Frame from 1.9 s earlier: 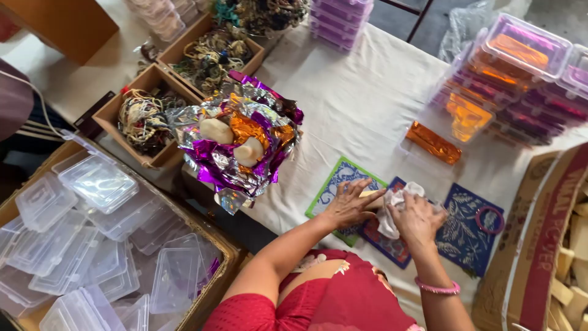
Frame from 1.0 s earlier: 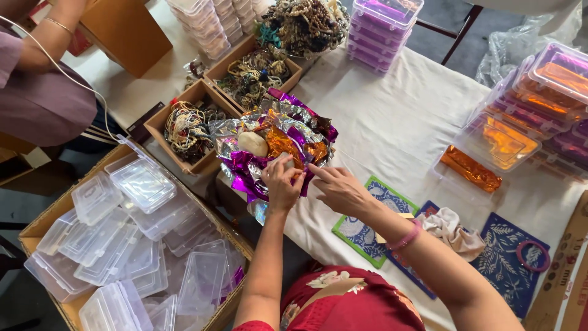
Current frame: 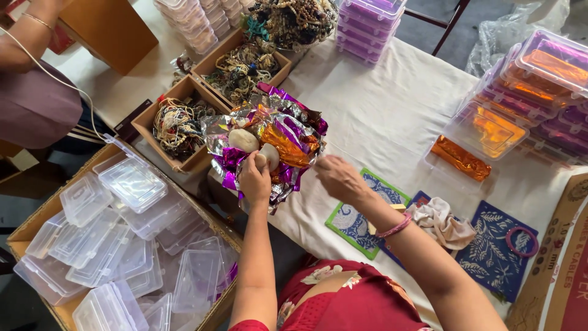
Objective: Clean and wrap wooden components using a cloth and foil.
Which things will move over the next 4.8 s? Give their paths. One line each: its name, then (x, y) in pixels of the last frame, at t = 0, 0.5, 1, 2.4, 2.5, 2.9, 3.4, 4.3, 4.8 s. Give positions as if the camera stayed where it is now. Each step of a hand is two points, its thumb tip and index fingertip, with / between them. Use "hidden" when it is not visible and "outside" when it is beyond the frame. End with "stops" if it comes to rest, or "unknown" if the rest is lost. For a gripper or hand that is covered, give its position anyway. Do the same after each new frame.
orange and silver foil sheet: (288, 145) (287, 145) (290, 149) (349, 143) (369, 154) (395, 189) (392, 212) (396, 202) (398, 201)
round wooden knob weight: (267, 157) (266, 158) (262, 158) (268, 157) (275, 159) (278, 174) stops
purple foil sheet: (291, 134) (291, 134) (291, 134) (291, 134) (291, 134) (354, 189) (339, 185) (289, 147) (289, 147)
left hand: (265, 162)/(256, 151) (266, 163)/(254, 154) (263, 161)/(250, 154) (277, 161)/(257, 152) (289, 162)/(264, 151) (373, 185)/(352, 167) (338, 197)/(344, 190) (317, 146)/(317, 143) (341, 160)/(324, 143)
right hand: (316, 176)/(315, 167) (309, 165)/(317, 152) (312, 146)/(314, 147) (372, 159)/(372, 164) (389, 173)/(389, 176) (398, 231)/(399, 227) (409, 239)/(412, 233) stops

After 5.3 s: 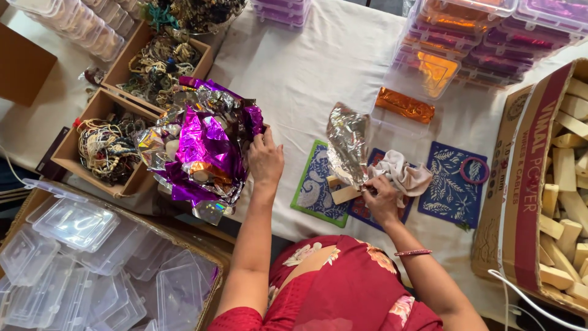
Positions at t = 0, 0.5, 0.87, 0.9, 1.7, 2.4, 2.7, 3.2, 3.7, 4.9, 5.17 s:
pair of wooden blocks: (344, 189) (344, 189) (344, 189) (344, 189) (344, 189) (344, 189) (344, 189) (344, 189) (344, 189) (372, 174) (370, 160)
orange and silver foil sheet: (348, 144) (331, 167) (332, 162) (332, 163) (334, 172) (331, 166) (330, 167) (329, 172) (331, 167) (327, 159) (339, 165)
round wooden knob weight: (200, 173) (200, 173) (200, 173) (200, 173) (200, 173) (200, 173) (206, 177) (212, 141) (205, 155) (216, 157) (216, 157)
purple foil sheet: (253, 121) (250, 117) (259, 120) (260, 121) (267, 102) (170, 161) (177, 169) (190, 170) stops
left hand: (281, 146)/(267, 130) (261, 135)/(251, 128) (247, 128)/(237, 120) (243, 127)/(233, 120) (302, 126)/(293, 114) (194, 172)/(184, 167) (204, 184)/(197, 171) (211, 147)/(209, 141) (214, 149)/(187, 140) (314, 174)/(304, 146) (331, 182)/(326, 151)
right hand: (364, 189)/(368, 186) (361, 194)/(363, 188) (361, 194)/(363, 188) (361, 193)/(363, 187) (362, 198)/(365, 190) (358, 197)/(362, 190) (358, 197)/(362, 192) (358, 198)/(362, 190) (358, 198)/(363, 191) (370, 188)/(379, 174) (363, 175)/(381, 160)

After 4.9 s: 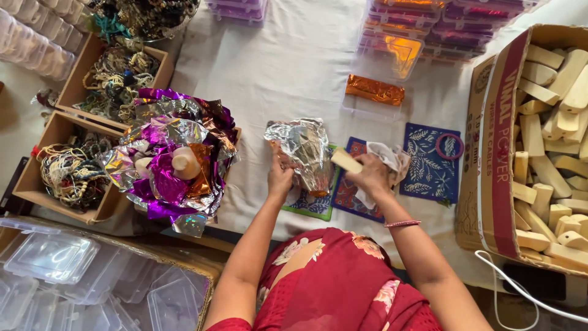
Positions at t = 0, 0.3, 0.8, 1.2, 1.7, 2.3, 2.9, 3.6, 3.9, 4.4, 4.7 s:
pair of wooden blocks: (347, 162) (343, 148) (322, 172) (323, 169) (323, 169) (324, 171) (328, 172) (331, 170) (330, 171) stops
orange and silver foil sheet: (301, 152) (313, 156) (324, 155) (320, 158) (321, 157) (322, 157) (322, 157) (322, 157) (322, 157) (320, 159) (322, 155)
left hand: (290, 168)/(277, 141) (308, 174)/(300, 143) (292, 180)/(290, 152) (289, 175)/(291, 168) (296, 180)/(297, 169) (319, 185)/(315, 160) (315, 182)/(316, 163) (319, 186)/(319, 165) (322, 183)/(320, 165) (323, 185)/(323, 168) (328, 190)/(323, 168)
right hand: (348, 176)/(355, 161) (338, 163)/(354, 146) (327, 180)/(334, 166) (352, 175)/(357, 167) (348, 160)/(350, 160) (329, 172)/(334, 154) (338, 180)/(343, 174) (339, 171)/(344, 150) (334, 183)/(340, 152) (332, 198)/(338, 169) (341, 189)/(341, 184)

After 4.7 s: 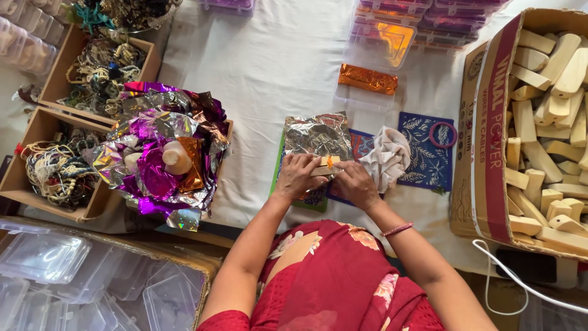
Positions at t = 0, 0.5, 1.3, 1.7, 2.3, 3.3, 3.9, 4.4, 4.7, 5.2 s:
orange and silver foil sheet: (318, 145) (316, 141) (314, 139) (314, 137) (313, 133) (319, 127) (309, 126) (313, 133) (315, 135) (324, 151)
small orange foil scrap: hidden hidden hidden hidden (284, 146) (288, 119) (245, 193) stops
left hand: (325, 181)/(320, 158) (316, 161)/(314, 156) (310, 154)/(304, 143) (296, 147)/(294, 141) (314, 158)/(318, 145) (313, 143)/(310, 116) (305, 135)/(307, 132) (308, 138)/(307, 132) (308, 137)/(308, 132) (323, 160)/(319, 144)
right hand: (338, 180)/(338, 174) (335, 156)/(336, 153) (323, 165)/(323, 155) (325, 163)/(323, 150) (325, 155)/(320, 138) (325, 144)/(319, 139) (314, 119)/(309, 103) (325, 136)/(320, 131) (328, 139)/(322, 129) (341, 154)/(332, 143)

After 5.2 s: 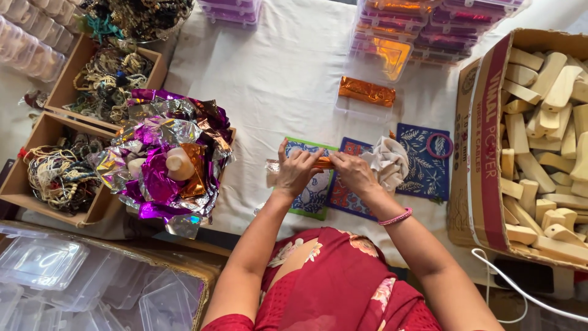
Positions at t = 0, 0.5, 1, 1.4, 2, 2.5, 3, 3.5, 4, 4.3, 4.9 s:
orange and silver foil sheet: (323, 162) (341, 166) (340, 181) (342, 179) (357, 94) (358, 98) (358, 97) (354, 100) stops
clear hinged plastic box: (366, 98) (366, 98) (366, 98) (366, 98) (366, 98) (366, 98) (366, 98) (356, 88) (358, 93) (356, 94) (352, 108)
left hand: (322, 170)/(319, 155) (280, 181)/(265, 161) (326, 184)/(328, 177) (335, 178)/(340, 174) (346, 135)/(350, 114) (347, 101)/(351, 95) (350, 99)/(349, 91) (342, 105)/(350, 91) (340, 107)/(340, 96) (341, 103)/(339, 100) (338, 116)/(337, 115)
right hand: (340, 164)/(331, 154) (363, 172)/(358, 160) (349, 185)/(352, 178) (348, 189)/(344, 174) (371, 97)/(372, 83) (365, 103)/(367, 94) (364, 96)/(372, 87) (368, 73)/(379, 68) (357, 110)/(366, 101) (362, 107)/(364, 99) (361, 126)/(363, 116)

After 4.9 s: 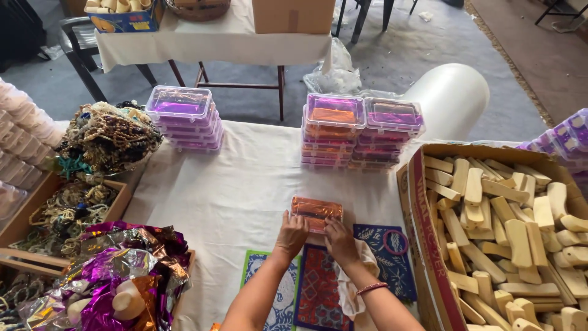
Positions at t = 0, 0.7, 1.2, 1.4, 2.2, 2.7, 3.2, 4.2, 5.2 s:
orange and silver foil sheet: (315, 223) (316, 227) (401, 117) (397, 118) (398, 116) (397, 103) (397, 103) (397, 103) hidden
clear hinged plastic box: (316, 215) (317, 224) (403, 113) (399, 113) (402, 112) (399, 105) stops
pale wooden block: hidden hidden hidden hidden hidden hidden (424, 217) (268, 275) (278, 277)
pale wooden block: hidden hidden hidden hidden hidden hidden hidden (521, 242) (344, 257)
left hand: (303, 227)/(302, 226) (303, 220)/(288, 213) (327, 245)/(329, 237) (299, 268)/(301, 262) (297, 275)/(298, 268) (290, 274)/(292, 266) (316, 272)/(320, 264) (261, 262)/(271, 263) (274, 264)/(283, 265)
right hand: (325, 235)/(325, 226) (327, 243)/(330, 231) (405, 128)/(408, 118) (405, 124)/(403, 117) (408, 132)/(406, 117) (453, 215)/(480, 196) (435, 229)/(433, 224) (502, 249)/(537, 245) (349, 262)/(355, 253)

